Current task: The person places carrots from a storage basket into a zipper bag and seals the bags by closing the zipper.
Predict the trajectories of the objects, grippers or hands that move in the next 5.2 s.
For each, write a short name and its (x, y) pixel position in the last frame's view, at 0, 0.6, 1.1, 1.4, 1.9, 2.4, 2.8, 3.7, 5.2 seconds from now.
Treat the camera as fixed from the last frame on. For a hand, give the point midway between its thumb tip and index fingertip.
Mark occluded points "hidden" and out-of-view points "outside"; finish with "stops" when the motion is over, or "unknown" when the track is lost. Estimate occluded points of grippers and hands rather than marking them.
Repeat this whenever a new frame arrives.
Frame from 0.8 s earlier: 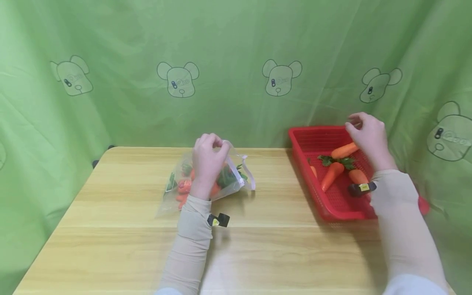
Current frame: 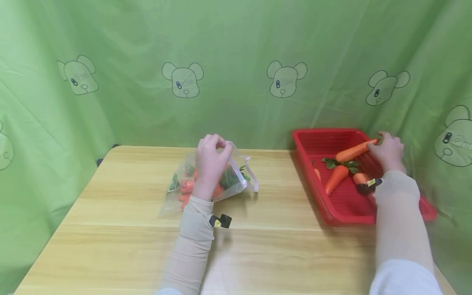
orange carrot with leaves: (354, 152) (354, 151) (356, 150) (358, 148) (361, 140) (346, 132) (328, 133) (288, 142) (250, 151)
right hand: (384, 137) (382, 140) (387, 137) (391, 137) (396, 130) (384, 125) (366, 123) (324, 129) (286, 143)

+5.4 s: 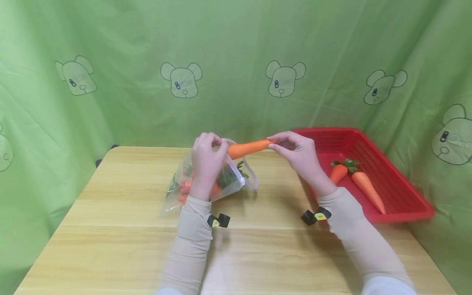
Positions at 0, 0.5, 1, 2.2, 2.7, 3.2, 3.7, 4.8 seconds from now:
orange carrot with leaves: (247, 148) (239, 155) (232, 160) hidden hidden hidden hidden hidden
right hand: (280, 143) (269, 151) (266, 152) (306, 136) (332, 131) (346, 134) (349, 141) (355, 161)

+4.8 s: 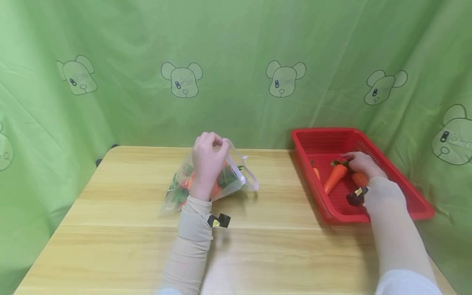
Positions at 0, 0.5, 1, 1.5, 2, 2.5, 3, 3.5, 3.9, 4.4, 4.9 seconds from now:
glossy dark orange carrot: (335, 177) (336, 177) (337, 177) (339, 167) (340, 155) (345, 148) (337, 145) (319, 144) (300, 145) (275, 149) (255, 155)

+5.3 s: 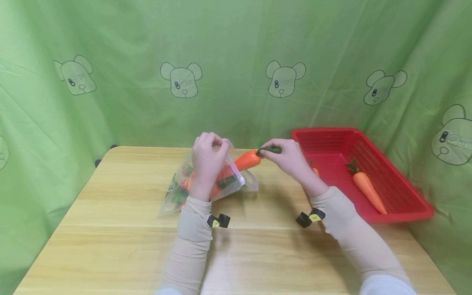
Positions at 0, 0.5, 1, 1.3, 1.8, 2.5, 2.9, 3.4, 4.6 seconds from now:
glossy dark orange carrot: (239, 165) (230, 169) (229, 176) (229, 176) (230, 177) (223, 171) stops
right hand: (272, 151) (264, 159) (268, 161) (268, 169) (271, 176) (261, 157) (255, 157) (264, 181) (258, 164)

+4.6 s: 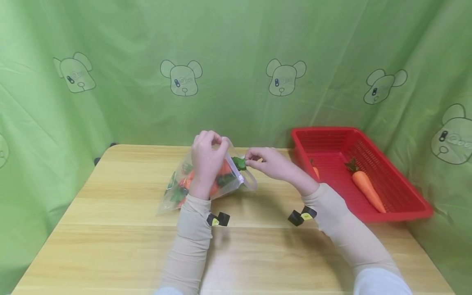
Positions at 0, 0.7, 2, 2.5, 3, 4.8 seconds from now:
right hand: (258, 163) (253, 159) (305, 145) (322, 140) (338, 140) unknown

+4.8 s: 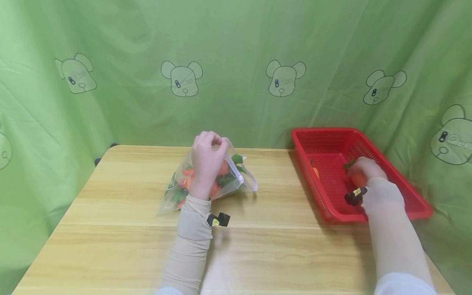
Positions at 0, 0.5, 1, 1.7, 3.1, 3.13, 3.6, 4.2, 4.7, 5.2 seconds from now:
orange carrot with broad leaves: hidden hidden (355, 175) (351, 164) (320, 138) (319, 138) (293, 142) (261, 149) (246, 152) (238, 156)

